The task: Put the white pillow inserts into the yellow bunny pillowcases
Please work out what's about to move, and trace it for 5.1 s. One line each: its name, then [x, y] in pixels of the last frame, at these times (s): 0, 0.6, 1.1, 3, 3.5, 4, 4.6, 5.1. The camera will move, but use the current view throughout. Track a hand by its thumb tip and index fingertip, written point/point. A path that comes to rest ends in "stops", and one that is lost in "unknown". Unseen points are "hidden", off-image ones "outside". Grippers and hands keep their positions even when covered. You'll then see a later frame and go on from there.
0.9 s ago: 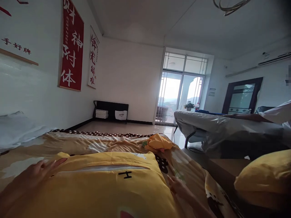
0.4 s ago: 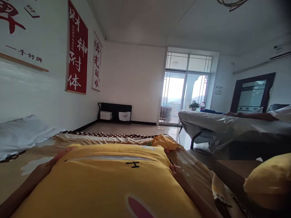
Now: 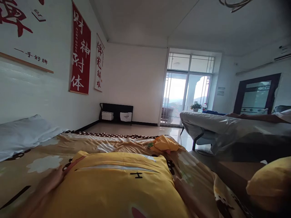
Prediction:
pillow in yellow bunny pillowcase: [115, 192] [118, 194] [118, 193] [113, 194] outside [113, 213] [115, 213] [114, 193]

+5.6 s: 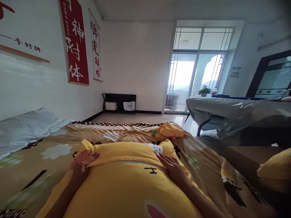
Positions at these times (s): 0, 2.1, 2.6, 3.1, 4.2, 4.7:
pillow in yellow bunny pillowcase: [126, 185] [130, 177] [129, 175] [131, 175] [132, 178] [133, 179]
left hand: [94, 159]/[98, 155] [68, 163]/[72, 157] [71, 169]/[78, 164] [77, 165]/[80, 164] [78, 165]/[80, 167] [82, 162]/[83, 166]
right hand: [170, 164]/[156, 154] [90, 178]/[92, 176] [80, 170]/[84, 167] [81, 171]/[81, 171] [80, 172]/[80, 170] [83, 168]/[84, 167]

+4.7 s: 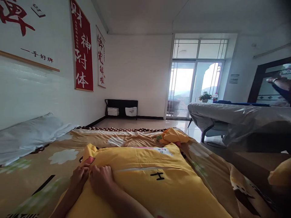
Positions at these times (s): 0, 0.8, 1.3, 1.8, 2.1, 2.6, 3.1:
pillow in yellow bunny pillowcase: [141, 187] [140, 183] [141, 181] [139, 173] [142, 178] [141, 178] [143, 183]
right hand: [92, 173]/[93, 173] [93, 176]/[93, 175] [93, 177]/[91, 176] [84, 180]/[86, 174] [86, 180]/[87, 173] [88, 176]/[88, 175] [87, 179]/[87, 175]

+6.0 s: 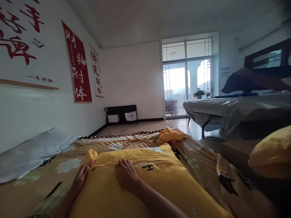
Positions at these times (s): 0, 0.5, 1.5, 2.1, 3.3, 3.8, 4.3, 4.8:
right hand: [117, 173]/[116, 171] [101, 173]/[100, 171] [99, 167]/[100, 169] [98, 168]/[98, 169] [94, 170]/[94, 170] [99, 166]/[100, 165] [128, 159]/[125, 161] [155, 155]/[154, 157]

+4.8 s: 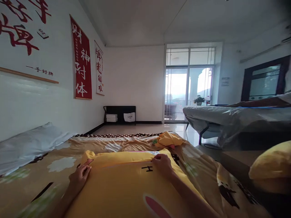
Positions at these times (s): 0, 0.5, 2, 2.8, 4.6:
pillow in yellow bunny pillowcase: [130, 187] [125, 183] [124, 184] [123, 186] [119, 186]
left hand: [90, 167]/[90, 171] [153, 168]/[152, 160] [154, 170]/[156, 170] [154, 171]/[156, 170] [155, 169]/[155, 170]
right hand: [155, 160]/[153, 161] [161, 167]/[160, 170] [177, 168]/[176, 173] [172, 165]/[171, 167] [162, 164]/[163, 163]

